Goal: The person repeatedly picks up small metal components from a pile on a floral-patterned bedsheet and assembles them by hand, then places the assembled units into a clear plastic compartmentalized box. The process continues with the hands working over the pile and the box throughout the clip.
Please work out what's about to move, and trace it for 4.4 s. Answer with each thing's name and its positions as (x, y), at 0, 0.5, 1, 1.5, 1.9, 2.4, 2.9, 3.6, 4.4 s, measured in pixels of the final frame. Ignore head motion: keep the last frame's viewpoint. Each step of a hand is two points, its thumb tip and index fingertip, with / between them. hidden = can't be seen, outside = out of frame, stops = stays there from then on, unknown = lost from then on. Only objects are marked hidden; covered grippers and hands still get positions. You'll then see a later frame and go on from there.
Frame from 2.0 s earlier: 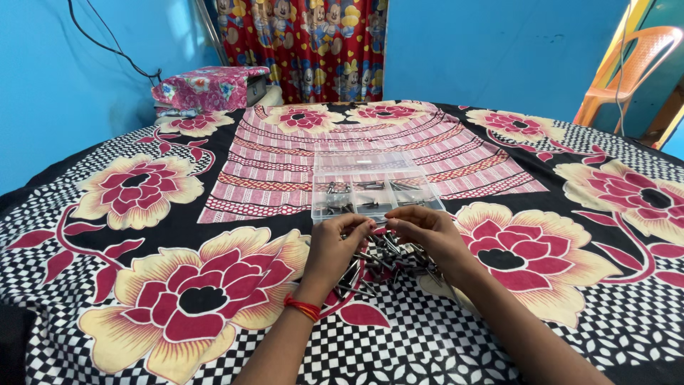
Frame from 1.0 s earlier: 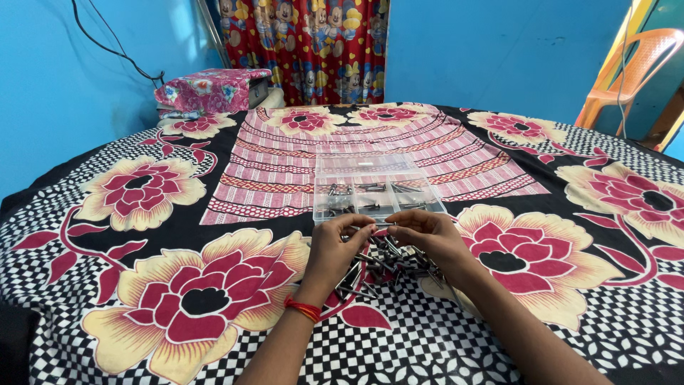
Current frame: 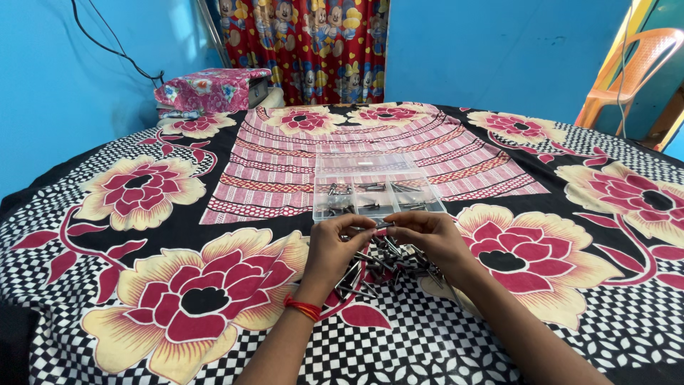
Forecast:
short metal bolt: (383, 225) (384, 230) (388, 227) (377, 226) (366, 204) (362, 186) hidden hidden hidden
small metal nut: hidden hidden hidden (370, 222) (348, 192) hidden hidden hidden hidden
left hand: (372, 232)/(375, 224) (382, 242)/(384, 234) (375, 230)/(377, 225) (370, 221)/(371, 228) (350, 195)/(345, 200) (339, 212)/(324, 188) (335, 220)/(322, 200) (334, 217)/(325, 199) (371, 225)/(372, 217)
right hand: (394, 232)/(387, 222) (389, 239)/(385, 234) (401, 217)/(398, 218) (387, 233)/(385, 227) (377, 208)/(377, 205) (368, 186)/(370, 179) (369, 227)/(365, 222) (359, 239)/(355, 231) (387, 218)/(380, 210)

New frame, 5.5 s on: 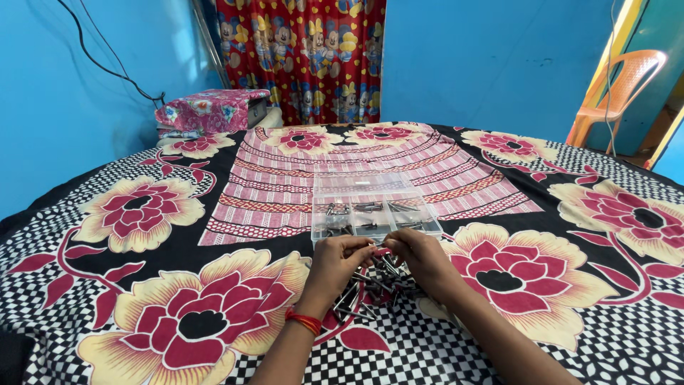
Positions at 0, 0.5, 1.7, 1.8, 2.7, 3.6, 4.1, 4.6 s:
long metal bolt: (381, 250) (381, 240) (378, 239) (378, 239) (378, 241) (380, 241) (380, 242) (379, 235)
right hand: (388, 244)/(387, 243) (391, 244)/(385, 237) (389, 244)/(383, 231) (389, 245)/(383, 231) (383, 247)/(374, 238) (385, 247)/(380, 234) (382, 247)/(385, 239) (392, 237)/(383, 233)

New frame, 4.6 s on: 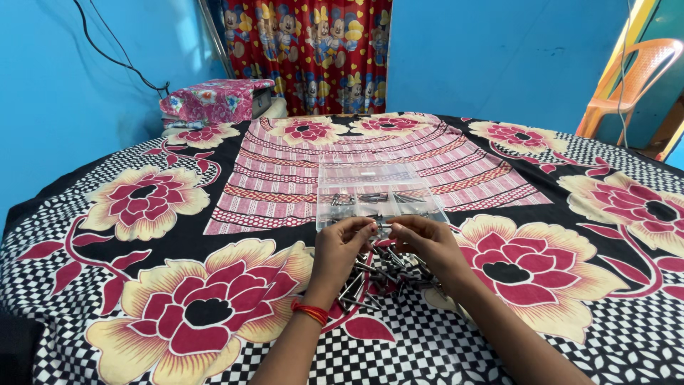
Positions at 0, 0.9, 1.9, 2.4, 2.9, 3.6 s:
long metal bolt: (385, 227) (383, 232) (384, 232) (410, 216) hidden hidden
small metal nut: (375, 225) (378, 229) (378, 228) (353, 204) hidden hidden
left hand: (373, 228)/(376, 224) (376, 233)/(375, 215) (377, 227)/(374, 229) (352, 207)/(349, 211) (335, 210)/(316, 190) (343, 223)/(319, 199)
right hand: (398, 228)/(389, 224) (389, 244)/(382, 233) (388, 242)/(383, 230) (418, 219)/(415, 211) (410, 196)/(410, 193) (367, 199)/(369, 198)

